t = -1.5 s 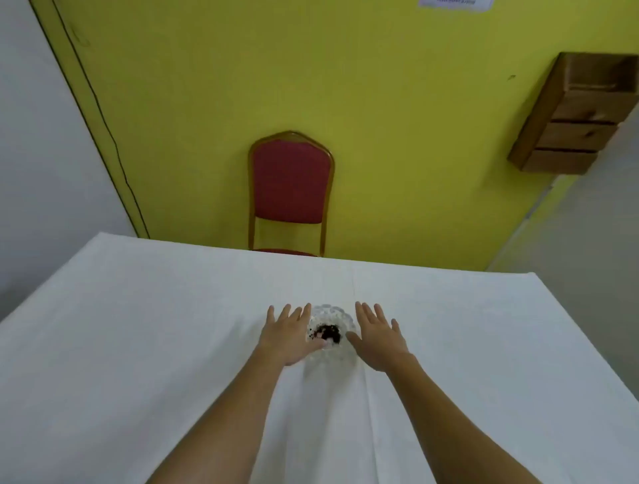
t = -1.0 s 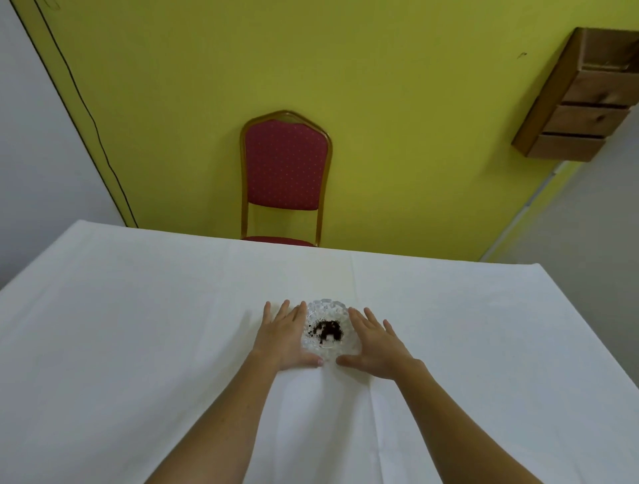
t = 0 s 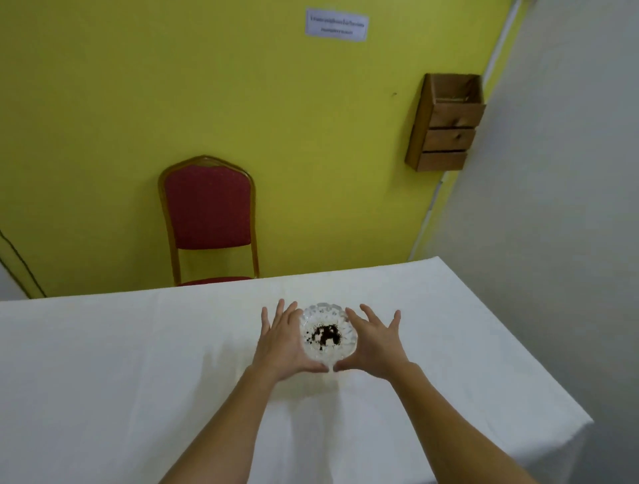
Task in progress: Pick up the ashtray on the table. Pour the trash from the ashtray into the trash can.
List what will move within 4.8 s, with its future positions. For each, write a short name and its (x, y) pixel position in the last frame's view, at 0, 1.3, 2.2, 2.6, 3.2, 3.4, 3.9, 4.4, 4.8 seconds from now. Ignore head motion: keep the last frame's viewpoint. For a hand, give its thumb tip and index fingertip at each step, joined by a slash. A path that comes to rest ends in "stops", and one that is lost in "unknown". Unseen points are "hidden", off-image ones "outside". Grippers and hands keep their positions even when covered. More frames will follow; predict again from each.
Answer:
clear cut-glass ashtray: (327, 333) outside (625, 286) (617, 283) (594, 297) (559, 313) (500, 361) (491, 369) (493, 368)
left hand: (332, 368)/(299, 305) outside (638, 308)/(600, 262) (637, 303)/(590, 259) (622, 316)/(570, 280) (579, 331)/(539, 296) (514, 376)/(485, 350) (507, 384)/(481, 362) (492, 389)/(465, 361)
right hand: (329, 367)/(347, 304) outside (637, 310)/outside (634, 305)/(625, 262) (618, 321)/(589, 278) (582, 327)/(561, 298) (505, 355)/(502, 356) (497, 378)/(489, 364) (498, 376)/(497, 364)

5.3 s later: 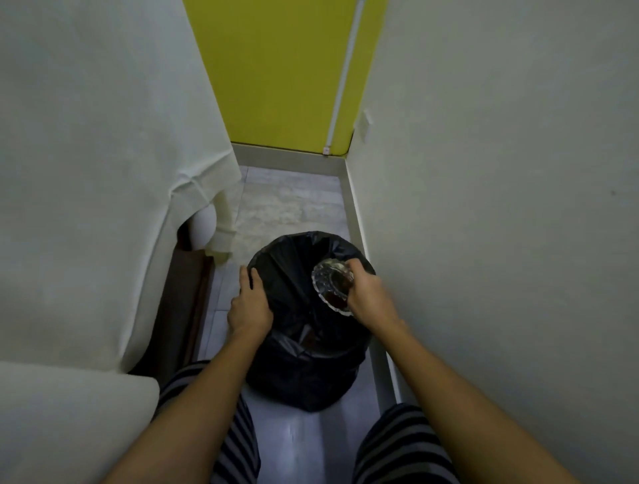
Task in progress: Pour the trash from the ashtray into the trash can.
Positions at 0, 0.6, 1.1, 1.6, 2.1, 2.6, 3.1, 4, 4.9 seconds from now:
clear cut-glass ashtray: (335, 286) (331, 279) (340, 289) (345, 305) (350, 278) (354, 297) (356, 298) (352, 260) (374, 214)
left hand: (261, 306)/(249, 267) (258, 283)/(260, 251) (259, 279)/(265, 242) (261, 276)/(260, 244) (263, 273)/(260, 241) (262, 271)/(267, 244) (268, 271)/(272, 244) (330, 282)/(308, 237) (380, 245)/(351, 194)
right hand: (357, 284)/(348, 267) (348, 277)/(342, 275) (346, 280)/(344, 280) (351, 295)/(347, 295) (359, 270)/(355, 274) (361, 286)/(357, 290) (368, 287)/(362, 290) (358, 263)/(363, 255) (382, 257)/(389, 199)

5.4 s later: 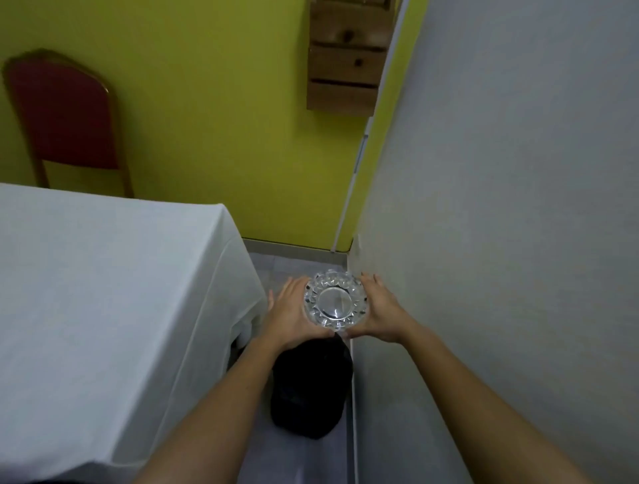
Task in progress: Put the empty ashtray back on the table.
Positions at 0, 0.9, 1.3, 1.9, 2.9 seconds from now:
clear cut-glass ashtray: (335, 300) outside outside outside outside
left hand: (337, 331)/(311, 275) outside outside outside outside
right hand: (337, 335)/(357, 273) outside outside outside outside

